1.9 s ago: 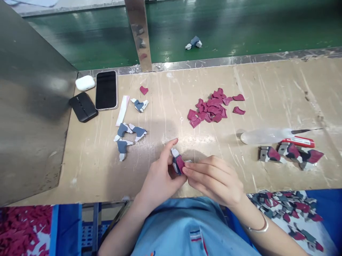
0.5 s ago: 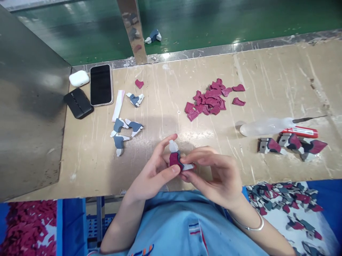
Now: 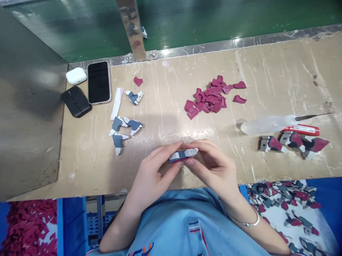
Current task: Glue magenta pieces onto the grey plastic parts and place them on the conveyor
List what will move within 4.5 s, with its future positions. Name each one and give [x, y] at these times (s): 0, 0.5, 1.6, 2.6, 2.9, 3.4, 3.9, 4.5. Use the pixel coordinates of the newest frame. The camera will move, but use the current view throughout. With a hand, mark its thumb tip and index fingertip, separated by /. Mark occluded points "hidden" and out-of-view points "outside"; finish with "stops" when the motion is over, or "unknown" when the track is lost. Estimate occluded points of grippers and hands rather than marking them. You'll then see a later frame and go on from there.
grey plastic part with magenta piece: [182, 154] [187, 155] [198, 183] [197, 183] [198, 187] [196, 185] [199, 181] [213, 178]
left hand: [182, 162]/[185, 143] [186, 158]/[182, 152] [204, 198]/[189, 183] [205, 205]/[173, 172] [198, 203]/[177, 175] [198, 202]/[186, 172] [195, 188]/[177, 141] [206, 186]/[193, 132]
right hand: [184, 159]/[184, 148] [185, 157]/[187, 153] [199, 197]/[192, 180] [196, 197]/[192, 181] [198, 204]/[191, 186] [195, 197]/[188, 184] [194, 186]/[195, 175] [202, 189]/[206, 178]

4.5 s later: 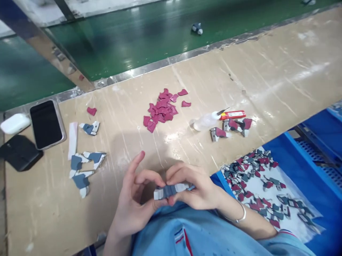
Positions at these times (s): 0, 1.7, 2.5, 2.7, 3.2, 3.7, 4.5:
grey plastic part with magenta piece: [170, 191] [261, 118] hidden hidden hidden hidden hidden
clear glue bottle: [206, 122] [206, 122] [206, 122] [206, 122] [204, 122] [182, 154] [179, 167]
grey and white plastic part: [197, 28] [185, 27] [141, 29] [128, 71] [141, 174] [126, 176] [125, 179]
left hand: [168, 200]/[141, 154] [209, 31]/[191, 49] [145, 38]/[136, 23] [137, 81]/[130, 69] [145, 176]/[133, 154] [146, 177]/[134, 175] [150, 180]/[139, 153]
right hand: [163, 206]/[166, 192] [247, 125]/[283, 108] [263, 145]/[264, 155] [290, 151]/[279, 157] [206, 114]/[196, 132] [168, 165]/[169, 150] [162, 183]/[162, 156]

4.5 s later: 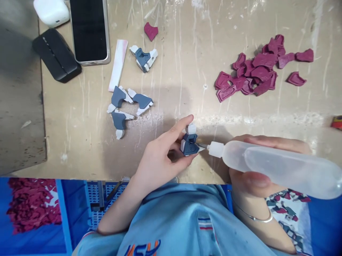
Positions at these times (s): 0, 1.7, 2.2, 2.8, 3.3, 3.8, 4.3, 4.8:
clear glue bottle: [278, 166] [283, 166] [294, 159] outside stops
grey and white plastic part: [190, 143] [190, 143] [188, 144] [187, 147] [189, 145] [192, 142] [191, 142] [207, 154]
magenta piece: hidden hidden hidden hidden [253, 117] [204, 145] [198, 146] [203, 154]
left hand: [194, 154]/[195, 118] [189, 155]/[193, 119] [186, 155]/[192, 121] [186, 153]/[190, 125] [192, 155]/[190, 122] [189, 153]/[194, 121] [187, 151]/[192, 121] [217, 164]/[200, 121]
right hand: [254, 177]/[239, 136] [246, 171]/[237, 137] [295, 170]/[259, 140] [284, 109]/[275, 96] [259, 124]/[245, 122] [210, 160]/[207, 149] [203, 155]/[189, 151] [211, 164]/[242, 160]

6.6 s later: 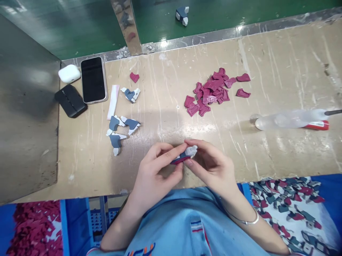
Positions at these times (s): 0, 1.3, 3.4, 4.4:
clear glue bottle: [289, 119] [289, 119] [289, 119] [229, 157]
grey and white plastic part: [184, 155] [187, 165] [305, 134] [305, 134]
left hand: [180, 163]/[189, 146] [178, 166]/[186, 166] [243, 230]/[265, 162] [179, 159]/[176, 131]
right hand: [183, 159]/[184, 145] [187, 175]/[185, 161] unknown

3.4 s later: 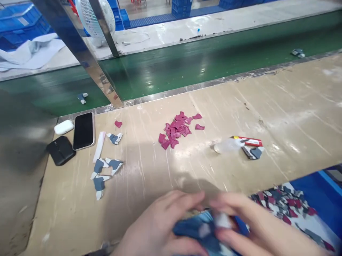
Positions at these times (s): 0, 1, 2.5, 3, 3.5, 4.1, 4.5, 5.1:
clear glue bottle: [228, 146] [190, 187] [187, 198] [189, 200] [189, 194] [190, 189] [190, 187] [215, 154]
grey and white plastic part: hidden [153, 184] [156, 186] [155, 185] [155, 186] [154, 187] [152, 188] [151, 195]
left hand: outside/[201, 190] [160, 193]/[155, 166] [158, 197]/[157, 165] [159, 197]/[157, 166] [159, 196]/[157, 166] [159, 194]/[157, 166] [159, 195]/[157, 167] [159, 200]/[156, 172]

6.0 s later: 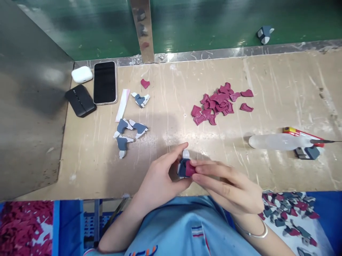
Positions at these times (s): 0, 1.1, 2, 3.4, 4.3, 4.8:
grey and white plastic part: [184, 166] [173, 156] [186, 159] [183, 159] [194, 166] [193, 167]
magenta piece: [190, 169] [175, 161] [183, 160] [179, 160] [188, 164] [192, 166]
left hand: [188, 178]/[188, 144] [175, 152]/[172, 139] [188, 161]/[183, 144] [190, 165]/[186, 146] [192, 173]/[186, 156] [199, 191]/[185, 151]
right hand: [196, 175]/[189, 173] [188, 172]/[174, 168] [183, 172]/[193, 166] [182, 176]/[186, 172] [188, 168]/[187, 163] [199, 165]/[193, 160]

